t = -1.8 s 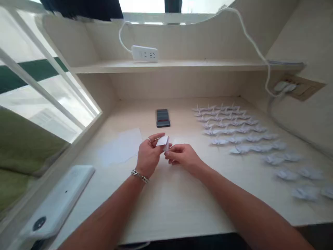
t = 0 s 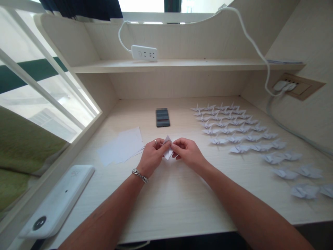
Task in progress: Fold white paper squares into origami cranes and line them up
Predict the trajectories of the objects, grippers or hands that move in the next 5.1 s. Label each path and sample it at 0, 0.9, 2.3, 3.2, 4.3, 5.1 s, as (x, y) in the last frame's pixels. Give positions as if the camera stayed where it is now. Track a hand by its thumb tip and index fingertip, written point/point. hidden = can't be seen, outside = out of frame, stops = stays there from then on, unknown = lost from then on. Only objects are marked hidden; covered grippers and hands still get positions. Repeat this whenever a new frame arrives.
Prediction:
partly folded white origami paper: (168, 148) (172, 144) (172, 145) (171, 147) (174, 156) (173, 160)
left hand: (173, 142)/(169, 149) (171, 140)/(171, 143) (171, 142)/(172, 144) (173, 145)/(172, 147) (178, 152)/(174, 157) (179, 156)/(173, 162)
right hand: (170, 144)/(172, 148) (173, 142)/(175, 145) (174, 141)/(172, 145) (173, 142)/(172, 148) (175, 145)/(173, 142) (176, 150)/(176, 145)

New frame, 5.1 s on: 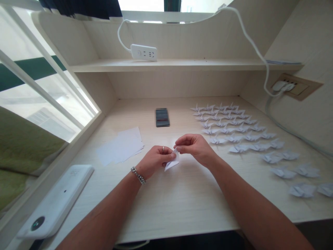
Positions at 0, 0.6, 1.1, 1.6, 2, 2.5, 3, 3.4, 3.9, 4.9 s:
partly folded white origami paper: (173, 160) (174, 157) (175, 156) (172, 146) (173, 144) (174, 144) (177, 141) (175, 142) (172, 148) (170, 150)
left hand: (178, 156)/(172, 161) (179, 152)/(174, 159) (179, 151)/(175, 159) (173, 143)/(173, 145) (174, 145)/(171, 141) (176, 148)/(171, 139) (182, 155)/(175, 143) (181, 156)/(175, 143) (171, 146)/(170, 144) (172, 144)/(170, 149)
right hand: (176, 150)/(176, 144) (174, 143)/(174, 142) (174, 142)/(175, 140) (171, 144)/(173, 147) (172, 144)/(173, 145) (173, 141)/(174, 142) (176, 137)/(178, 139) (174, 139)/(176, 141) (173, 145)/(172, 143) (170, 146)/(172, 146)

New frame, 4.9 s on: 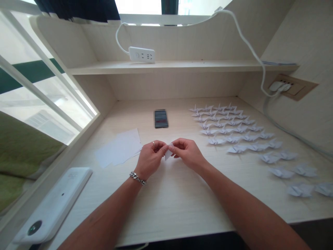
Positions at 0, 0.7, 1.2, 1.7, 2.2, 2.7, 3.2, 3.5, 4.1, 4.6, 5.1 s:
partly folded white origami paper: (169, 151) (169, 143) (171, 152) (171, 152) (169, 152) (167, 149) (170, 152) (171, 151) (169, 144) stops

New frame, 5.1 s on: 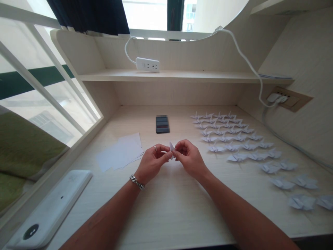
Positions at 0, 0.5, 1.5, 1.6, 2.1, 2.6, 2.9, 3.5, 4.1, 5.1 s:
partly folded white origami paper: (172, 150) (171, 149) (170, 151) (170, 151) (171, 153) (172, 155) (172, 156) (173, 158) (173, 155) (171, 152)
left hand: (174, 154)/(171, 152) (171, 152)/(168, 152) (172, 154)/(168, 151) (172, 154)/(169, 151) (173, 152)/(169, 152) (174, 156)/(170, 153) (174, 155)/(170, 152) (175, 155)/(172, 157) (173, 156)/(168, 164) (172, 154)/(171, 155)
right hand: (172, 151)/(175, 150) (167, 159)/(170, 152) (170, 154)/(171, 152) (169, 153)/(172, 152) (169, 151)/(170, 148) (170, 152)/(172, 150) (171, 152)/(172, 151) (172, 151)/(173, 153) (173, 149)/(173, 150) (170, 155)/(173, 161)

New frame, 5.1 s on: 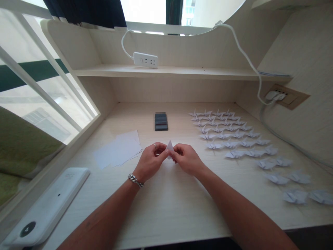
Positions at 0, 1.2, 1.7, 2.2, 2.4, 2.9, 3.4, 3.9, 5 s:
left hand: (171, 151)/(169, 152) (166, 143)/(166, 146) (168, 147)/(167, 141) (168, 146)/(167, 142) (167, 147)/(167, 142) (167, 147)/(167, 142) (169, 151)/(170, 146) (166, 144)/(164, 146) (168, 147)/(168, 150)
right hand: (169, 152)/(172, 158) (168, 150)/(167, 152) (169, 148)/(168, 141) (168, 150)/(166, 142) (167, 150)/(166, 142) (167, 151)/(168, 145) (167, 151)/(171, 151) (168, 154)/(172, 155) (166, 154)/(173, 154)

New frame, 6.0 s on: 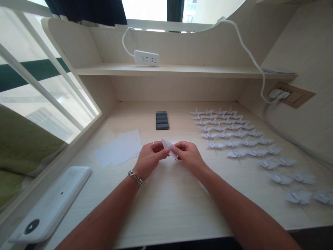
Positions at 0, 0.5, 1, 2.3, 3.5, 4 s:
left hand: (173, 150)/(172, 148) (171, 151)/(169, 149) (172, 148)/(170, 149) (170, 145)/(169, 144) stops

